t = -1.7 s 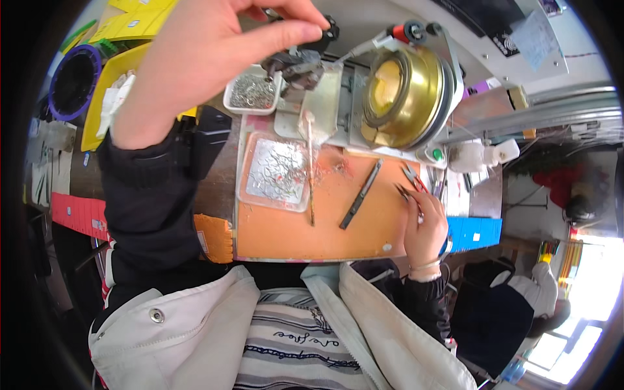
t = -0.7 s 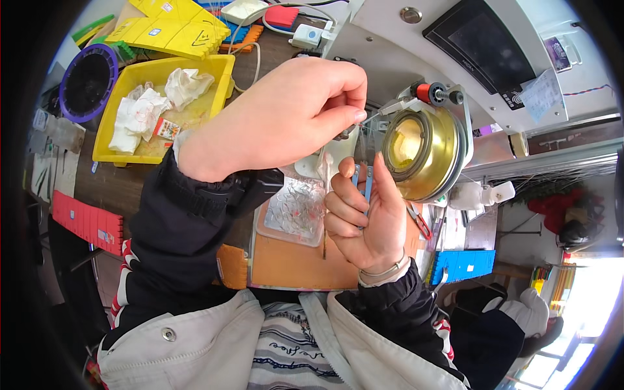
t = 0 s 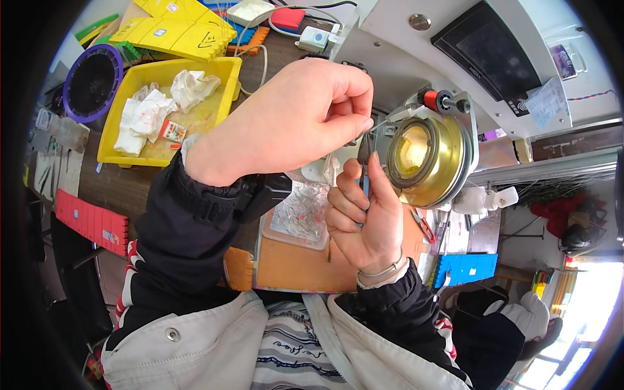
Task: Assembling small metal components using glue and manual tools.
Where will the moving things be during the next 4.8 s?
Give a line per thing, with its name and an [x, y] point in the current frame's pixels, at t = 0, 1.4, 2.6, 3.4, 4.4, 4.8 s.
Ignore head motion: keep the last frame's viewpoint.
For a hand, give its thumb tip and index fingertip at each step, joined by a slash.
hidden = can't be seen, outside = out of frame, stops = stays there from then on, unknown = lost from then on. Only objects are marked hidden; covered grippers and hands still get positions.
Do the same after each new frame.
blue thread snips: [365, 166] [422, 226] [414, 234] stops
small fishing hook with red wrap and thin line: hidden hidden [337, 137] [356, 127] [362, 182] [362, 195]
left hand: [362, 121]/[349, 123] [149, 74]/[156, 63] [310, 128]/[328, 146] [351, 124]/[353, 111] [340, 196]/[358, 190] [346, 198]/[356, 194]
right hand: [378, 155]/[356, 170] [429, 250]/[433, 237] [364, 126]/[352, 127] [362, 129]/[359, 130] [363, 184]/[362, 188] [371, 189]/[367, 195]

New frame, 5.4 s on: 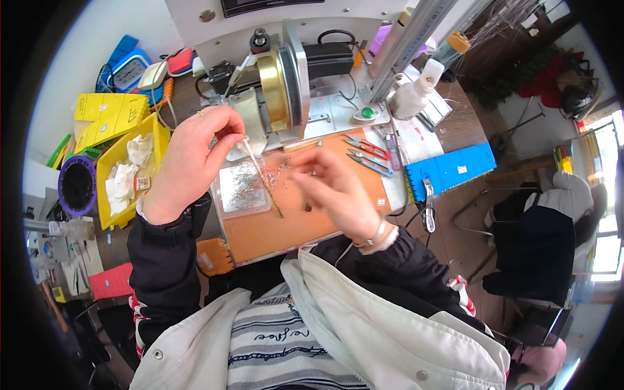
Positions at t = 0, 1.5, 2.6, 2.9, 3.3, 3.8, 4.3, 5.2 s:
small white glue bottle with needle tip: [429, 77] [281, 139] [284, 138] [278, 137] [272, 136] [275, 138] [275, 139] [274, 134]
left hand: [234, 136]/[234, 131] [238, 162]/[240, 149] [239, 163]/[239, 153] [238, 165]/[237, 151] [243, 164]/[239, 152] [243, 163]/[239, 153] [242, 163]/[238, 151] [241, 159]/[242, 150]
right hand: [300, 172]/[298, 163] [351, 164]/[331, 128] [354, 169]/[337, 142] [350, 174]/[333, 135] [343, 174]/[330, 129] [346, 177]/[336, 132] [348, 177]/[336, 134] [333, 161]/[337, 144]

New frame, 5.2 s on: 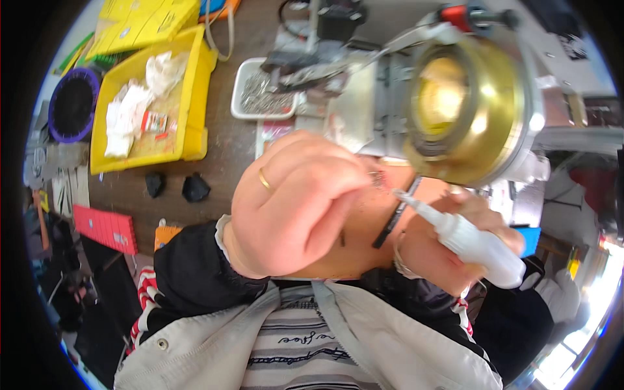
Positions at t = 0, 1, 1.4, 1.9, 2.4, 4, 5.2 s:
small white glue bottle with needle tip: [475, 246] [572, 175] [562, 171] [552, 165] stops
slim black utility knife: [397, 213] [397, 213] [397, 213] [397, 213] [448, 225] [436, 261] [430, 256]
small fishing hook with red wrap and thin line: [376, 176] [360, 145] [370, 151] [372, 149] [383, 182] [379, 177] [381, 188]
left hand: [340, 176]/[360, 179] [331, 150]/[341, 150] [343, 151]/[355, 152] [337, 150]/[350, 148] [350, 169]/[363, 171] [354, 176]/[363, 177] [354, 179]/[366, 183]
right hand: [477, 268]/[486, 239] [573, 172]/[567, 169] [553, 166]/[547, 166] [432, 217]/[443, 203] [458, 224]/[442, 215] [467, 291]/[440, 292] [454, 266]/[426, 272]

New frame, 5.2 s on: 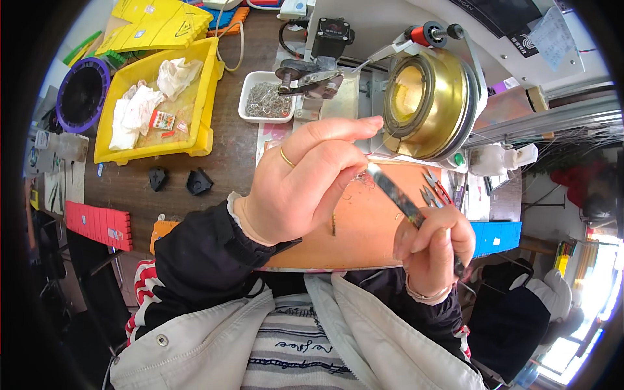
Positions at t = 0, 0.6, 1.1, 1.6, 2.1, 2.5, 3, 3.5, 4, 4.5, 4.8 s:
slim black utility knife: [414, 216] [408, 258] stops
small fishing hook with red wrap and thin line: [370, 163] [365, 139] [399, 96] [453, 143] [494, 241] [496, 257] [475, 275] [469, 260] [464, 259] [471, 280] [469, 268]
left hand: [348, 158]/[358, 157] [351, 139]/[353, 133] [382, 93]/[387, 87] [364, 83]/[379, 48] [476, 239]/[497, 224] [470, 258]/[484, 251] [457, 261]/[465, 265] [452, 268]/[490, 252] [449, 273]/[482, 257] [476, 276]/[479, 231] [462, 269]/[467, 233]
right hand: [437, 228]/[414, 241] [395, 227]/[394, 200] [431, 127]/[435, 110] [452, 149]/[451, 147] [485, 246]/[488, 238] [481, 265]/[514, 247] [456, 272]/[475, 270] [450, 254]/[466, 256] [444, 252]/[463, 262] [447, 301]/[458, 281] [446, 280]/[459, 266]

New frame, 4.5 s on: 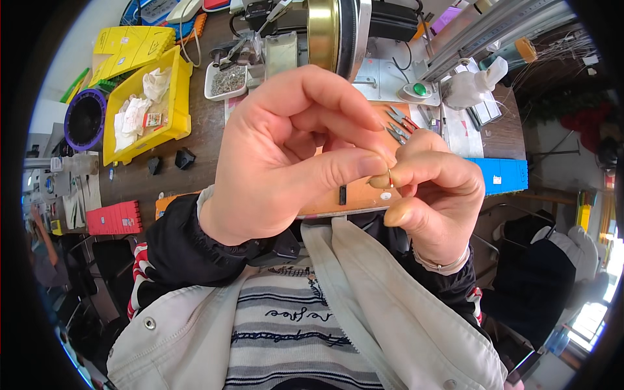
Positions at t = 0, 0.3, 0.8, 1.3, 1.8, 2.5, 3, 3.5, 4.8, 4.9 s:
small fishing hook with red wrap and thin line: [390, 178] [389, 166] [342, 150] [275, 76] [300, 72] [365, 93] [423, 119] [435, 146] [424, 302] [425, 303]
left hand: [382, 166]/[361, 109] [372, 165]/[352, 118] [336, 146]/[341, 127] [268, 75]/[260, 71] [286, 72]/[281, 69] [328, 78]/[339, 72] [411, 110]/[400, 102] [415, 146]/[415, 133] [418, 298]/[431, 301] [420, 298]/[433, 301]
right hand: [374, 213]/[384, 187] [369, 187]/[380, 169] [345, 166]/[345, 156] unknown

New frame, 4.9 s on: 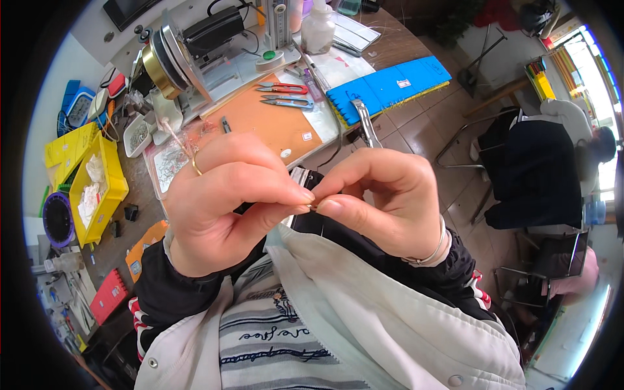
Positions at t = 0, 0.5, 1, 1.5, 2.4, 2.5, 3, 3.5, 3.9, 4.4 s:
small fishing hook with red wrap and thin line: [313, 207] [373, 220] [397, 177] [400, 134] [401, 98] [401, 98] hidden hidden hidden hidden
left hand: [301, 203]/[303, 192] [367, 240]/[369, 193] [406, 200]/[404, 121] [360, 126]/[365, 98] [363, 134]/[365, 105] [364, 135]/[365, 105] [368, 135]/[368, 103] [371, 124]/[378, 95] unknown
right hand: [319, 209]/[317, 193] [375, 227]/[378, 221] [397, 186]/[398, 186] [553, 160]/[549, 153] [402, 99]/[400, 101] [401, 99]/[402, 101] [402, 104]/[404, 106] [425, 122]/[442, 108] [425, 123]/[437, 107] [443, 121]/[452, 107]

